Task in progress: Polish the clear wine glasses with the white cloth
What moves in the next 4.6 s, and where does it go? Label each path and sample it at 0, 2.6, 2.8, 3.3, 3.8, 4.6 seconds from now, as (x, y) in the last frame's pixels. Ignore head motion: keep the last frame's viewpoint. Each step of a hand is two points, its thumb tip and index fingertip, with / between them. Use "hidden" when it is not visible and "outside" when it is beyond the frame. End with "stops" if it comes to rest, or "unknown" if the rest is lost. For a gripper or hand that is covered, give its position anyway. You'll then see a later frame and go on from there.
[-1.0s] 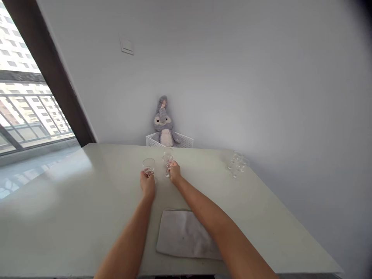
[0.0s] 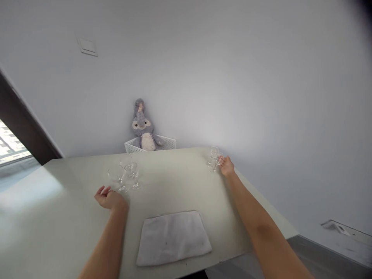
white cloth: (173, 237) (173, 237) (173, 237) (163, 195) (183, 159) (218, 170)
clear wine glass: (219, 159) (125, 182) stops
left hand: (113, 190)/(105, 188) (105, 192)/(97, 191) (90, 192)/(74, 192) (167, 201)/(168, 191) (159, 198)/(162, 190) (155, 195)/(155, 189)

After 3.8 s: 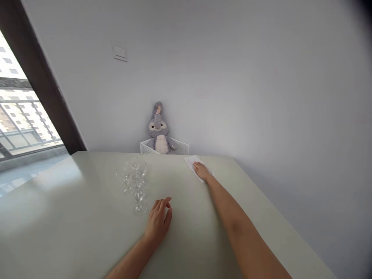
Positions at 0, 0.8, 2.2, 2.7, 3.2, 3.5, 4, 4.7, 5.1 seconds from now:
white cloth: (196, 167) (235, 185) (186, 200) (192, 213) (198, 219) (198, 204) (191, 194) (182, 207) (177, 216)
clear wine glass: (139, 198) (139, 198) (139, 198) (139, 198) (139, 198) (137, 199) (160, 188) (167, 190) (173, 195)
left hand: (168, 209)/(172, 200) (164, 204)/(165, 197) unknown
right hand: (196, 168)/(193, 164) (231, 187)/(229, 181) (180, 207)/(178, 197) (188, 222)/(183, 211) (197, 234)/(189, 219) (188, 207)/(186, 201) (200, 182)/(195, 185) (188, 193)/(181, 197) (177, 208)/(174, 203)

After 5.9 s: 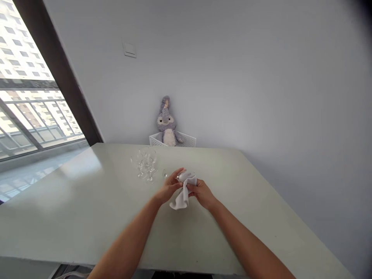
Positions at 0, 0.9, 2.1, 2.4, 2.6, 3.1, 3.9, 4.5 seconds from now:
white cloth: (184, 191) (195, 198) (189, 192) (196, 192) (196, 194) (207, 172) (202, 181) (199, 187)
clear wine glass: (178, 178) (184, 182) (187, 183) (189, 182) (190, 182) (184, 173) (194, 177) (205, 173)
left hand: (182, 181)/(184, 169) (186, 183)/(189, 176) (182, 179)/(183, 176) (184, 184)/(187, 179) (185, 185)/(187, 181) (179, 179)/(179, 180) (189, 187)/(188, 179) (192, 191)/(191, 178)
right hand: (187, 184)/(183, 186) (192, 188)/(188, 189) (192, 187)/(191, 187) (198, 183)/(195, 183) (198, 191)/(194, 188) (206, 183)/(201, 171) unknown

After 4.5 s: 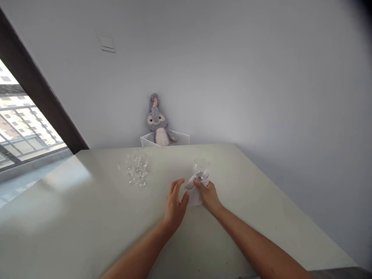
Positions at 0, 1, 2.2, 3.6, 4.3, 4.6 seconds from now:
white cloth: (195, 189) (178, 204) (193, 230) (193, 230) (190, 224) (189, 225)
clear wine glass: (201, 172) (167, 182) (169, 188) (231, 155) stops
left hand: (188, 194)/(186, 179) (174, 182)/(172, 181) (176, 184)/(173, 177) (181, 188)/(183, 182) (136, 181)/(136, 180) (131, 179)/(135, 177)
right hand: (195, 181)/(193, 185) (183, 208)/(176, 197) (186, 196)/(182, 190) (229, 160)/(231, 158) (179, 204)/(182, 189) (181, 200)/(182, 194)

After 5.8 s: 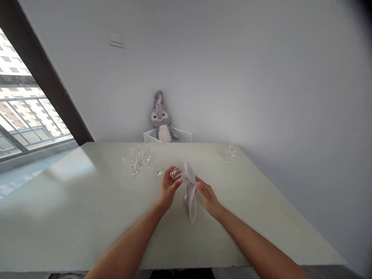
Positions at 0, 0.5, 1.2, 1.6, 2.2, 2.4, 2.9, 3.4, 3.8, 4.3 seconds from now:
white cloth: (191, 192) (186, 195) (189, 191) (187, 192) (190, 189) (196, 192) (195, 186) (195, 186) (183, 182) (196, 187)
clear wine glass: (173, 173) (183, 181) (184, 181) (183, 182) (184, 182) (187, 180) (191, 178) (189, 184) (182, 182) (196, 179)
left hand: (182, 179)/(176, 168) (186, 184)/(187, 175) (186, 182)/(189, 175) (184, 178)/(188, 175) (184, 180)/(188, 175) (190, 188)/(189, 174) (182, 181)/(182, 174) (185, 188)/(181, 188) (177, 187)/(176, 186) (189, 186)/(188, 177)
right hand: (198, 182)/(189, 173) (187, 195)/(186, 192) (191, 188)/(187, 190) (186, 199)/(185, 192) (188, 196)/(186, 189) (195, 182)/(192, 182) (195, 182)/(194, 181) (201, 188)/(196, 188) (186, 197)/(181, 182) (206, 171)/(198, 174)

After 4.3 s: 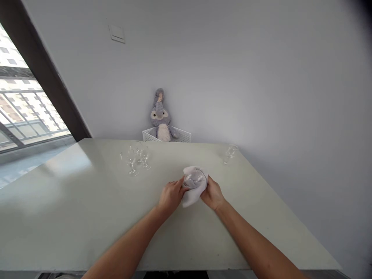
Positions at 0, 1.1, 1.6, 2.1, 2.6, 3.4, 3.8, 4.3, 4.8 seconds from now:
white cloth: (194, 188) (189, 195) (178, 222) (183, 234) (183, 234) (183, 234) (183, 234) (174, 222) (181, 214)
clear wine glass: (194, 181) (173, 176) (157, 169) (198, 186) (233, 163) (238, 162) stops
left hand: (187, 187)/(186, 178) (183, 182)/(173, 170) (167, 172)/(153, 164) (195, 197)/(187, 176) (188, 186)/(183, 174) (164, 171)/(161, 167) (145, 166)/(138, 165) (148, 164)/(144, 160) (144, 161)/(150, 163)
right hand: (204, 172)/(196, 175) (191, 182)/(186, 182) (174, 216)/(175, 212) (188, 188)/(184, 185) (230, 169)/(230, 170) (241, 168)/(244, 167) (200, 175)/(199, 181) (177, 202)/(180, 203) (179, 197)/(186, 196)

